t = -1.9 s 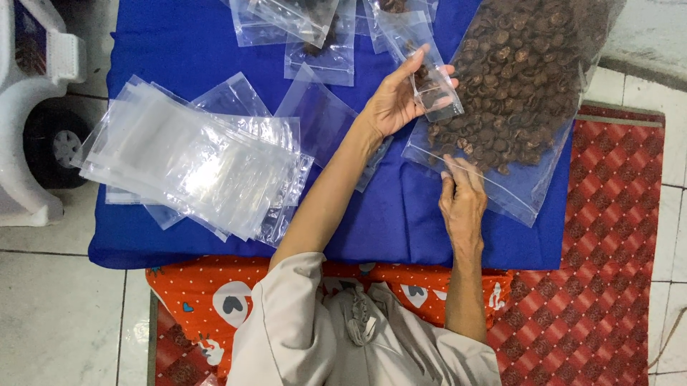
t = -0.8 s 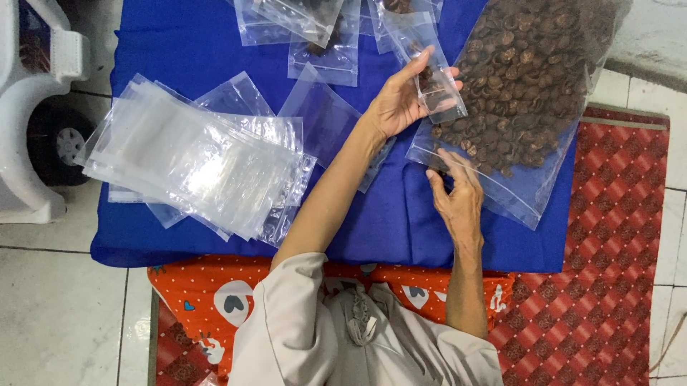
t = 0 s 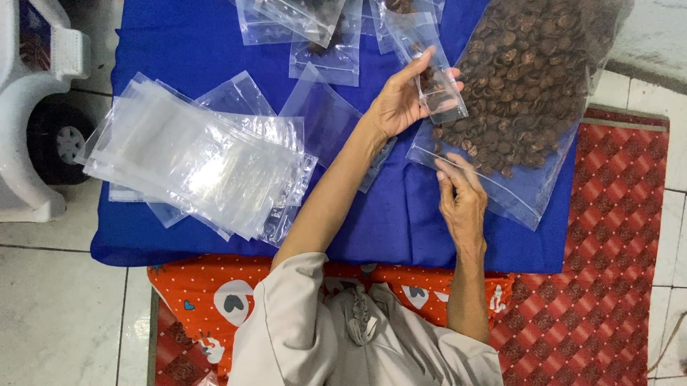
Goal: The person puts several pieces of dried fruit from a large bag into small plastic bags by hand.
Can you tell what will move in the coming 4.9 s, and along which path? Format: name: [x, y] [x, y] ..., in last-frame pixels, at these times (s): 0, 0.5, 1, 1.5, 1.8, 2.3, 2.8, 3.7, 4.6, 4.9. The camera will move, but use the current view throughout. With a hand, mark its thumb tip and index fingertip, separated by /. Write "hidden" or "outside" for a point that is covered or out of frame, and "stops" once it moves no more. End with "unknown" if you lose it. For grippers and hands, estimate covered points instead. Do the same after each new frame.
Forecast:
brown dried fruit piece: hidden hidden hidden hidden hidden [447, 170] [445, 175] [450, 134] [439, 118] [436, 117]
right hand: [443, 173]/[436, 161] [439, 175]/[437, 162] [436, 173]/[437, 161] [432, 173]/[439, 158] [442, 171]/[443, 160] [448, 169]/[444, 161] [446, 175]/[443, 168] [452, 139]/[450, 129] [448, 122]/[444, 113] [450, 133]/[443, 118]

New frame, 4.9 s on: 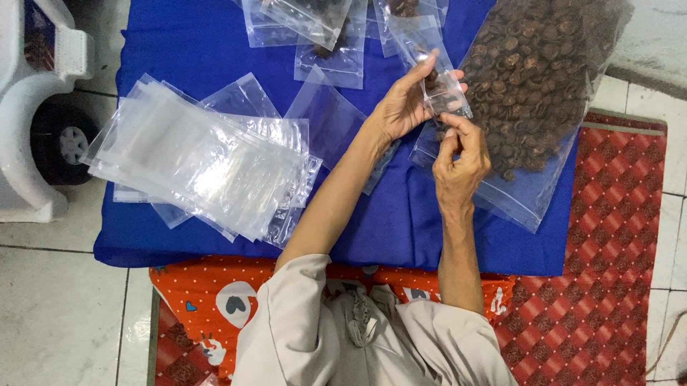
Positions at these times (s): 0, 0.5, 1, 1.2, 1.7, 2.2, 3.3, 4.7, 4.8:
right hand: [454, 132]/[447, 118] [453, 142]/[452, 131] [459, 189]/[459, 169] [468, 174]/[491, 151] [465, 164]/[474, 141] [460, 169]/[457, 149] [446, 173]/[449, 162] [457, 174]/[450, 164] [455, 177]/[449, 166]

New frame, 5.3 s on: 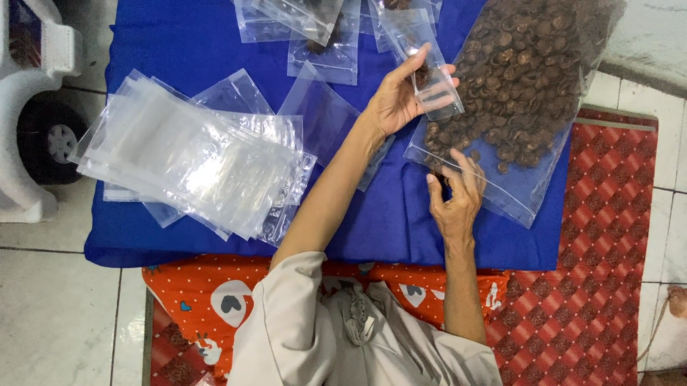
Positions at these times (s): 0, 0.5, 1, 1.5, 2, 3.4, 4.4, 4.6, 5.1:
brown dried fruit piece: [442, 179] [444, 180] [451, 184] [447, 114] hidden hidden hidden hidden hidden
right hand: [432, 175]/[439, 171] [438, 180]/[441, 170] [451, 191]/[455, 180] [443, 123]/[450, 112] [454, 127]/[457, 107] [454, 176]/[464, 164] [451, 170]/[460, 163] stops

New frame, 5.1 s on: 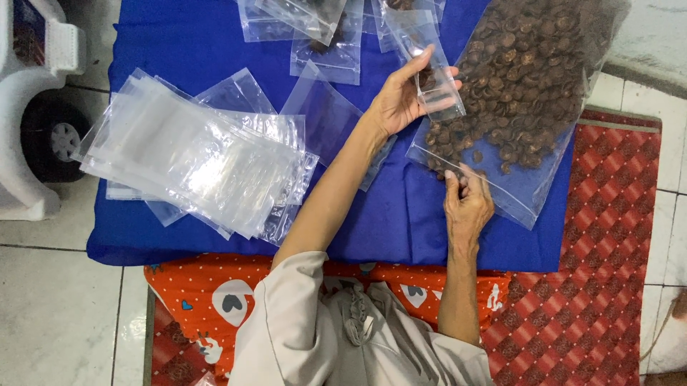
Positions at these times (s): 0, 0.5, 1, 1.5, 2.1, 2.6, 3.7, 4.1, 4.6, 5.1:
right hand: [452, 171]/[461, 164] [452, 172]/[460, 164] [452, 172]/[460, 164] [451, 172]/[459, 165] [451, 172]/[460, 164] [450, 173]/[459, 165] [462, 175]/[470, 162] [463, 189]/[466, 172] [447, 185]/[454, 164] [451, 179]/[448, 164]

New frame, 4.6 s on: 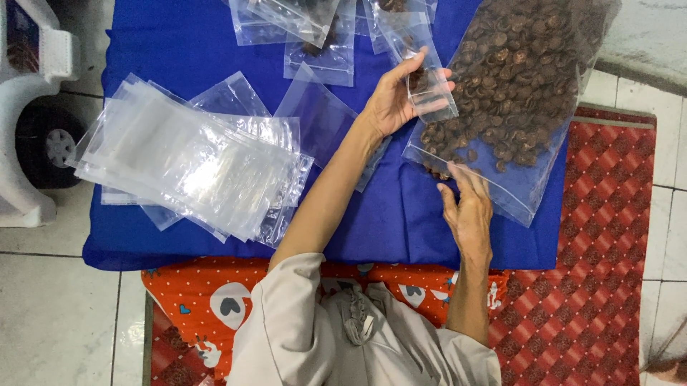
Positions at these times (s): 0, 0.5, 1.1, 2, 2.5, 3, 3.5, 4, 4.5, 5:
brown dried fruit piece with pale markings: hidden hidden hidden [442, 178] [437, 174] [430, 174] [431, 175] [434, 179] [433, 199] [446, 137]
dark brown dried fruit piece: hidden hidden hidden [433, 170] [428, 172] [425, 175] [425, 177] [420, 194] stops
right hand: [442, 184]/[448, 163] [446, 178]/[442, 163] [427, 165]/[436, 156] [434, 179]/[444, 158] [435, 180]/[436, 159] [437, 185]/[432, 161] [439, 182]/[431, 163] [435, 186]/[435, 171] [431, 207]/[434, 189] [445, 143]/[451, 126]

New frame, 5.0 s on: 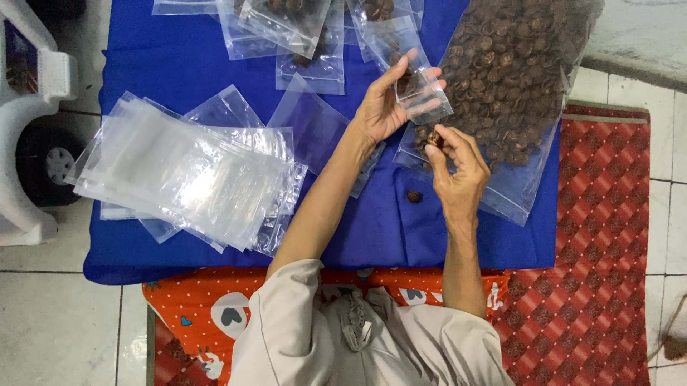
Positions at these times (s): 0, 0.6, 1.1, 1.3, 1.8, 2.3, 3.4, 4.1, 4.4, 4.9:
brown dried fruit piece with pale markings: [434, 138] [428, 113] [427, 112] [416, 105] [416, 105] [415, 107] [414, 105] hidden hidden hidden
dark brown dried fruit piece: [413, 196] [413, 196] [413, 196] [413, 196] [413, 196] hidden [421, 116] [417, 102] hidden hidden
right hand: [433, 144]/[437, 127] [425, 119]/[434, 103] [426, 119]/[433, 102] [426, 120]/[437, 102] [422, 189]/[413, 180] [405, 203]/[403, 188] [425, 130]/[427, 115] [420, 143]/[423, 104] [421, 136]/[424, 95] [418, 135]/[423, 97]

